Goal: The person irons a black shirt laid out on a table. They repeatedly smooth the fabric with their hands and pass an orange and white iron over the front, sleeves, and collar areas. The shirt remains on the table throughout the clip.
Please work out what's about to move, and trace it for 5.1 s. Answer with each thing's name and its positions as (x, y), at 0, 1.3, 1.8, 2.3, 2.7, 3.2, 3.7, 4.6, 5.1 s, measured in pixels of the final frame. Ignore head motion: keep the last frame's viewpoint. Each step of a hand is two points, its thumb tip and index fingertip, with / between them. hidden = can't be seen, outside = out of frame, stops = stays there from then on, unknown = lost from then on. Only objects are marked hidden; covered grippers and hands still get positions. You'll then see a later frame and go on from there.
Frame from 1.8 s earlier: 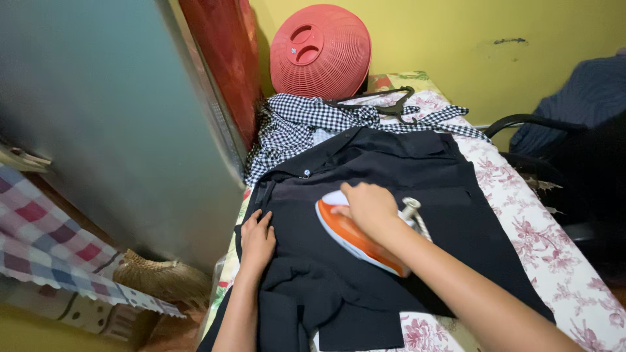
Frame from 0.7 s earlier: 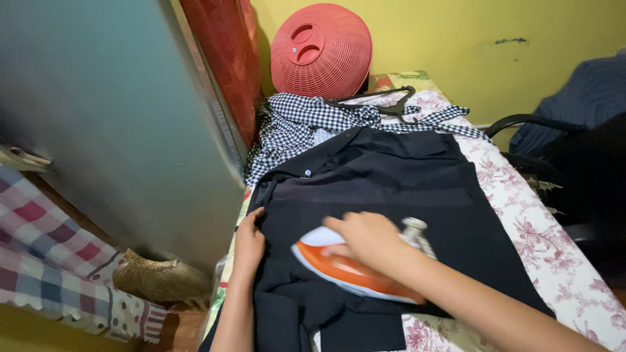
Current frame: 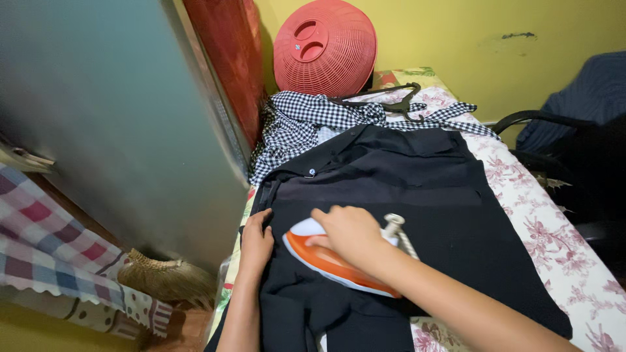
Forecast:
orange and white iron: (342, 256) (341, 234) (411, 287) (361, 232) (419, 281) (392, 242) (423, 270) (433, 239) (454, 279)
right hand: (308, 245)/(323, 220) (306, 212)/(324, 197) (370, 255)/(389, 232) (327, 205)/(347, 192) (380, 250)/(400, 229) (359, 215)/(381, 200) (386, 240)/(406, 220) (398, 210)/(422, 196) (416, 246)/(441, 227)

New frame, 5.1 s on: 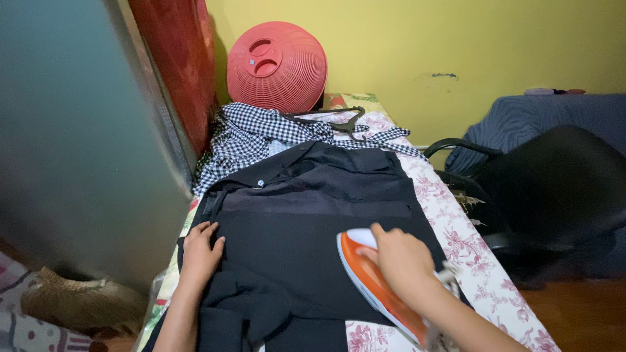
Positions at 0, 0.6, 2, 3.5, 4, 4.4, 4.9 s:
orange and white iron: (389, 282) (382, 277) (413, 274) (422, 269) (440, 273) (451, 286) (446, 257)
left hand: (222, 239)/(216, 223) (229, 240)/(217, 223) (241, 238)/(233, 226) (242, 238)/(232, 225) (242, 241)/(233, 227) (248, 245)/(233, 228) (251, 243)/(237, 225)
right hand: (359, 252)/(380, 235) (351, 249)/(370, 232) (386, 239)/(409, 232) (396, 233)/(417, 227) (417, 237)/(441, 230) (426, 249)/(448, 240) (425, 225)/(446, 218)

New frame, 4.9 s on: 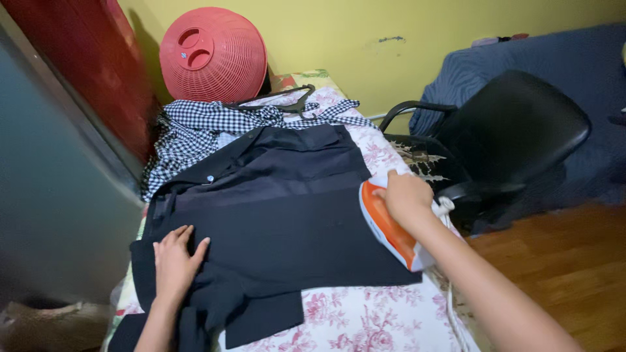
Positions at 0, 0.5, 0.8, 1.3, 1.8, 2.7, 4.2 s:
orange and white iron: (398, 221) (391, 230) (372, 242) (267, 245) (308, 262) (284, 270) (251, 263)
left hand: (206, 241)/(191, 227) (204, 242)/(188, 226) (202, 244)/(187, 227) (185, 244)/(185, 227) (163, 254)/(173, 224) (171, 244)/(171, 226) (148, 247)/(145, 223)
right hand: (374, 193)/(394, 182) (365, 211)/(378, 190) (348, 238)/(339, 209) (235, 240)/(248, 214) (278, 267)/(272, 234) (249, 261)/(261, 232) (220, 250)/(227, 228)

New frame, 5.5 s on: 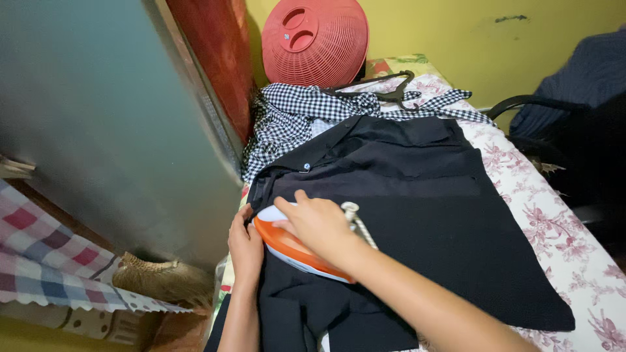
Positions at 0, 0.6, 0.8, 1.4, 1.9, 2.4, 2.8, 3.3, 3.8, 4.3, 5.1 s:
orange and white iron: (305, 242) (398, 285) (395, 276) (358, 240) (513, 243) (591, 264) (615, 262) stops
black shirt: (379, 230) (376, 231) (376, 231) (376, 231) (376, 231) (385, 239) (397, 237) (392, 244) (386, 244) (375, 228) (383, 230)
left hand: (248, 227)/(247, 206) (257, 224)/(251, 208) (259, 224)/(250, 208) (258, 226)/(250, 210) (258, 224)/(255, 210) (368, 272)/(357, 252) (355, 316)/(369, 277) (294, 302)/(286, 291) (268, 262)/(273, 258) (323, 252)/(311, 228) (409, 195)/(398, 155)
right hand: (276, 227)/(285, 206) (366, 251)/(372, 227) (366, 244)/(376, 224) (328, 205)/(338, 188) (486, 198)/(496, 182) (550, 223)/(575, 206) (478, 316)/(465, 285) (434, 337)/(425, 304) (280, 347)/(273, 341) (377, 230)/(385, 219) (430, 176)/(445, 181)

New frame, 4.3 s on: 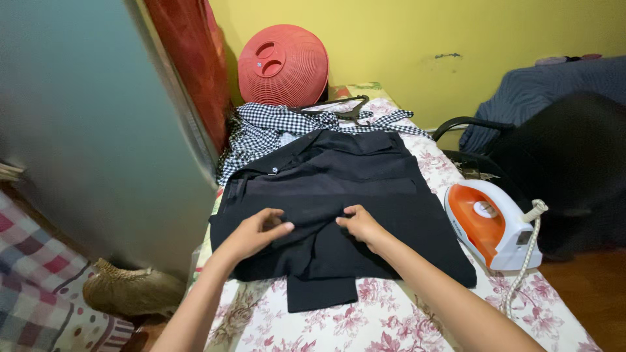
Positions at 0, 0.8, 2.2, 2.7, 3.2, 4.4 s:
orange and white iron: (491, 226) (491, 226) (491, 226) (491, 226) (497, 217) (361, 225)
left hand: (288, 229)/(280, 213) (352, 179)/(346, 150) (249, 222)/(244, 236) (275, 232)/(264, 232) (336, 246)/(320, 220) (310, 224)/(306, 213)
right hand: (337, 219)/(345, 212) (374, 170)/(387, 175) (433, 162)/(442, 165) (353, 269)/(346, 240) (438, 194)/(455, 177) (329, 212)/(350, 201)

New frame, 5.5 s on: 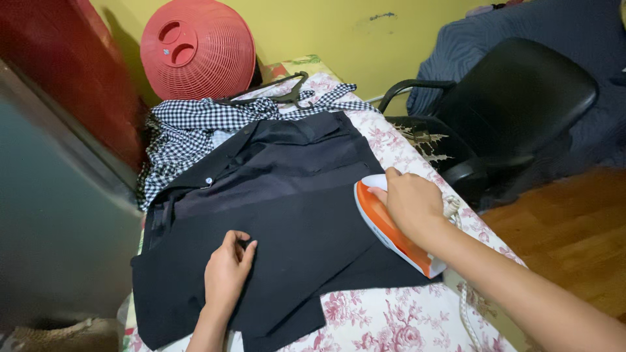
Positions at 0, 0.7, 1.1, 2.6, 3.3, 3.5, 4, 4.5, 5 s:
orange and white iron: (399, 223) (368, 219) (299, 252) (338, 209) (302, 253) (329, 220) (285, 247) (317, 211) (297, 258)
right hand: (371, 190)/(395, 185) (352, 211)/(356, 191) (275, 226)/(297, 219) (320, 184)/(343, 181) (290, 225)/(314, 214) (317, 195)/(339, 189) (275, 220)/(300, 211) (304, 186)/(328, 183) (286, 232)/(312, 222)

